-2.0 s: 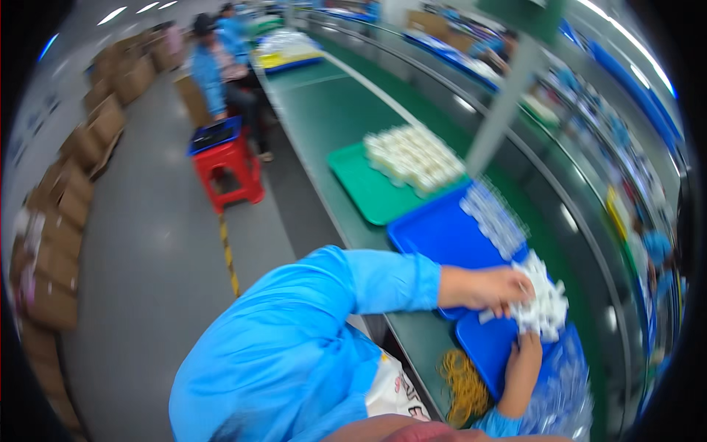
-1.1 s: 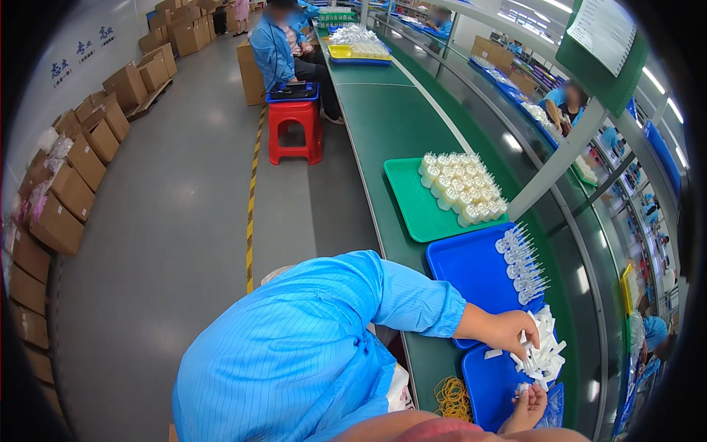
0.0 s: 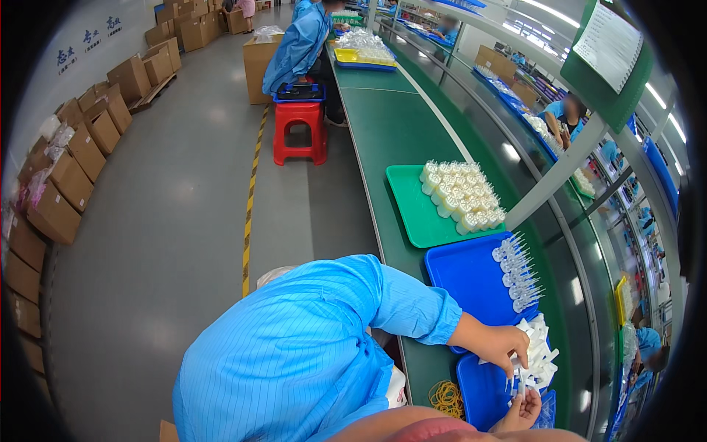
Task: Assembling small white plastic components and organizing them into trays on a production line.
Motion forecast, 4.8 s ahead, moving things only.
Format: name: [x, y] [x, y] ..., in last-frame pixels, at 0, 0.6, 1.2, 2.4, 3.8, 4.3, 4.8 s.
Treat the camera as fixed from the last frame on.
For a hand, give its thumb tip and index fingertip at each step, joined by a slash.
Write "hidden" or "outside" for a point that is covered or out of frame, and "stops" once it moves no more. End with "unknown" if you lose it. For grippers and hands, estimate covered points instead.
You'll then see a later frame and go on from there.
clear plastic pronged holder: [516, 370] [516, 367] [512, 374] [499, 379] [513, 367] [500, 381] [519, 366]
small white cylinder piece: [523, 388] [523, 393] [513, 391] [499, 386] [509, 373] hidden hidden
small white cylinder piece: hidden hidden hidden [523, 394] [517, 396] [509, 387] hidden
left hand: [505, 380]/[524, 368] [507, 377]/[524, 365] [501, 384]/[518, 373] [487, 386]/[504, 378] [507, 364]/[520, 355] [491, 378]/[504, 373] [515, 360]/[522, 355]
right hand: [520, 397]/[533, 389] [522, 398]/[535, 392] [512, 398]/[523, 393] [498, 392]/[505, 386] [510, 403]/[519, 396] [498, 395]/[509, 386] [506, 408]/[515, 400]

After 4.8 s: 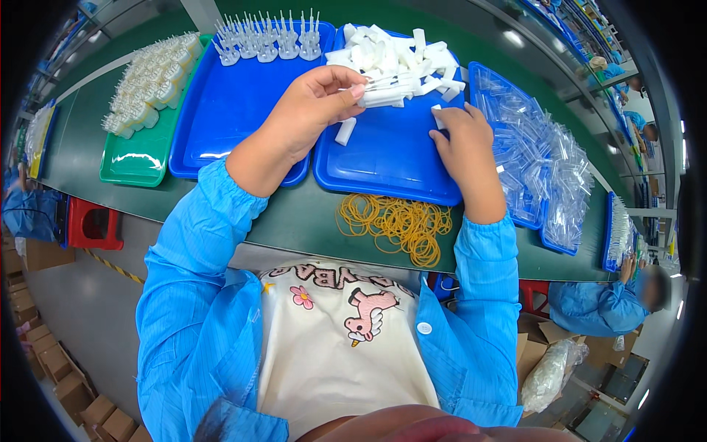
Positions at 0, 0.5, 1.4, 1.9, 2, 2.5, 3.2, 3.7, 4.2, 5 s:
clear plastic pronged holder: [381, 91] [380, 96] [388, 112] [382, 94] [387, 87] [378, 76] [356, 52] [366, 60] [393, 99] [381, 85]
small white cylinder piece: [439, 115] [436, 111] [417, 115] hidden hidden hidden hidden hidden hidden hidden
pile of white cylinder pieces: [395, 62] [395, 62] [395, 62] [395, 62] [395, 62] [400, 67] [380, 117] [391, 128] stops
left hand: [363, 94]/[366, 78] [361, 96]/[372, 74] [368, 119]/[376, 97] [371, 105]/[375, 82] [372, 94]/[378, 73] [367, 80]/[370, 65] [339, 56]/[339, 41] [354, 67]/[354, 47] [373, 110]/[380, 81] [366, 95]/[372, 71]
right hand: [442, 127]/[439, 111] [440, 116]/[433, 105] [433, 121]/[450, 88] [459, 94]/[463, 78] [459, 90]/[463, 70] [450, 86]/[453, 64] [411, 111]/[410, 83] [432, 120]/[428, 100] [457, 102]/[456, 90] [436, 159]/[434, 141]

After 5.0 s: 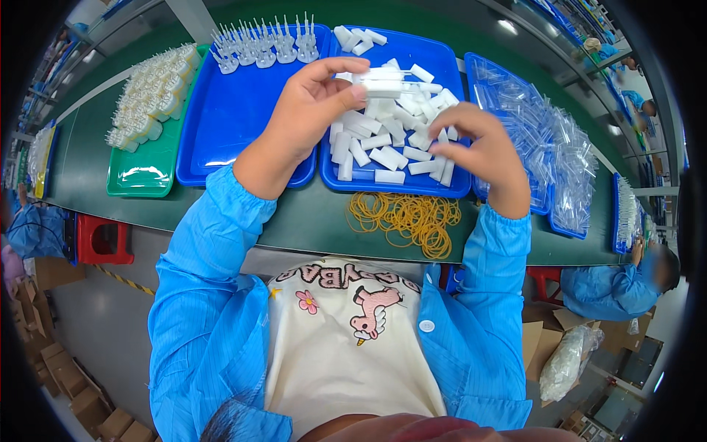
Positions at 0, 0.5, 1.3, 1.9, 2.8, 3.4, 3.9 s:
clear plastic pronged holder: [378, 83] [370, 74] [391, 108] [393, 114] [373, 82] [386, 100] [388, 104]
small white cylinder piece: [423, 167] [411, 160] [422, 110] [401, 114] hidden hidden hidden
clear plastic tube: hidden hidden hidden hidden [495, 106] [437, 95] [438, 105]
left hand: [365, 93]/[369, 70] [356, 81]/[359, 62] [376, 121]/[382, 94] [379, 128]/[387, 102] [358, 81]/[361, 67] [373, 104]/[377, 84] [374, 107]/[379, 88]
right hand: [438, 152]/[435, 134] [427, 166]/[419, 152] [438, 109]/[445, 104] [421, 115]/[423, 103] [487, 105]/[490, 96] [447, 116]/[440, 98] [440, 120]/[445, 92]

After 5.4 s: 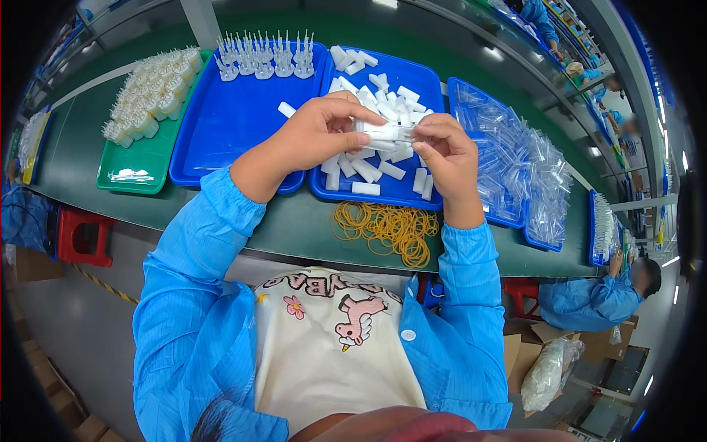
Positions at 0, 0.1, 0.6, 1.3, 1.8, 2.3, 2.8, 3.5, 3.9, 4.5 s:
clear plastic pronged holder: [380, 135] [381, 135] [383, 136] [386, 131] [377, 111] [380, 121] [379, 122] [380, 132] [379, 132] [381, 142]
clear plastic tube: hidden hidden hidden hidden [476, 141] [434, 112] [429, 123] [413, 125] [405, 132] [389, 143]
left hand: [367, 142]/[383, 124] [369, 140]/[385, 123] [372, 152]/[386, 126] [369, 150]/[379, 124] [358, 114]/[366, 92] [367, 129]/[374, 103] [369, 134]/[374, 108] [367, 147]/[383, 124] [367, 147]/[382, 122] [376, 159]/[384, 131]
right hand: [414, 147]/[417, 131] [412, 151]/[415, 133] [410, 136]/[423, 113] [405, 139]/[416, 113] [473, 145]/[477, 133] [453, 121]/[449, 104] [449, 127]/[443, 110] [430, 133]/[430, 115] [425, 135]/[424, 119] [406, 139]/[417, 128]

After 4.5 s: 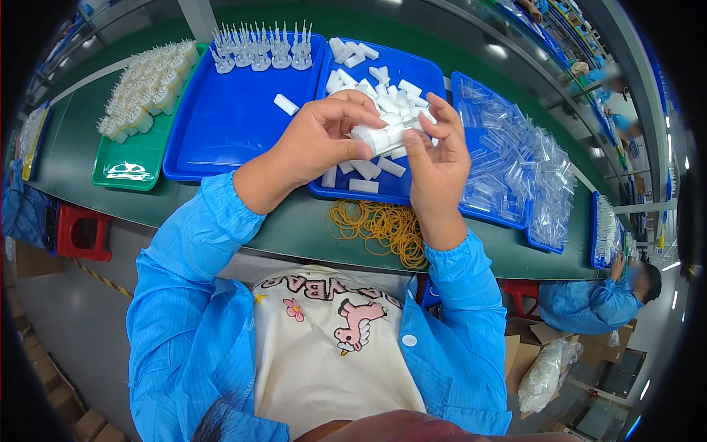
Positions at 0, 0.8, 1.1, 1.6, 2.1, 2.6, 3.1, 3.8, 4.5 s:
clear plastic pronged holder: [380, 138] [367, 97] [375, 112] [378, 118] [377, 120] [378, 123] [376, 123] [377, 124] [380, 135]
clear plastic tube: hidden [463, 140] [472, 125] [431, 117] [426, 119] [423, 126] [418, 124] [410, 124] [400, 138]
left hand: [374, 156]/[383, 127] [352, 105]/[357, 77] [364, 116]/[373, 94] [364, 125]/[374, 105] [364, 125]/[375, 106] [367, 129]/[376, 111] [366, 129]/[377, 111] [365, 125]/[383, 111] [369, 137]/[389, 122]
right hand: [406, 135]/[418, 124] [463, 148]/[463, 136] [467, 134]/[470, 119] [442, 128]/[445, 113] [435, 130]/[438, 110] [425, 138]/[430, 118] [422, 139]/[429, 119] [419, 143]/[427, 125] [412, 151]/[419, 134]

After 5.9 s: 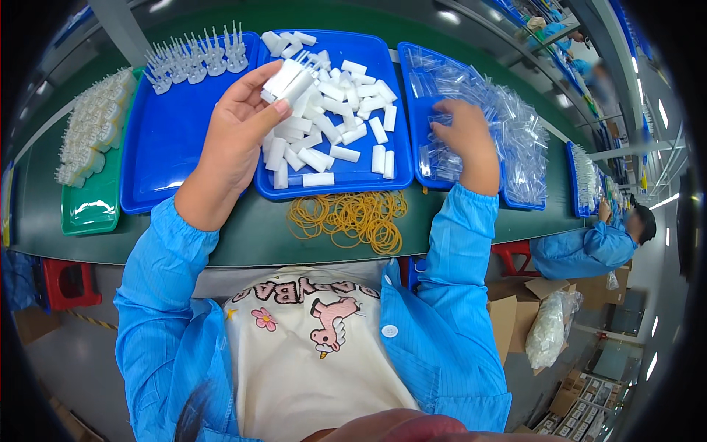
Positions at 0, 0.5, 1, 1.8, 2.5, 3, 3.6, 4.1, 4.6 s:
clear plastic pronged holder: [287, 83] [311, 100] [318, 106] [318, 117] [308, 123] [302, 125] [321, 122] [325, 128] [318, 128]
clear plastic tube: [440, 118] [418, 86] [390, 94] [364, 101] [343, 120] [338, 124] [344, 119] [336, 130] hidden
left hand: [287, 103]/[281, 66] [300, 115]/[309, 83] [305, 120]/[315, 89] [308, 131]/[319, 109] [311, 129]/[306, 119] [314, 133]/[298, 125] [308, 136]/[321, 107] [315, 148]/[322, 122] [309, 147]/[313, 119]
right hand: [441, 115]/[438, 101] [422, 92]/[420, 83] [412, 91]/[408, 73] [377, 108]/[380, 91] [362, 127]/[370, 106] [353, 134]/[360, 111] [362, 122]/[367, 100] [332, 147]/[357, 121] [326, 149]/[348, 120]

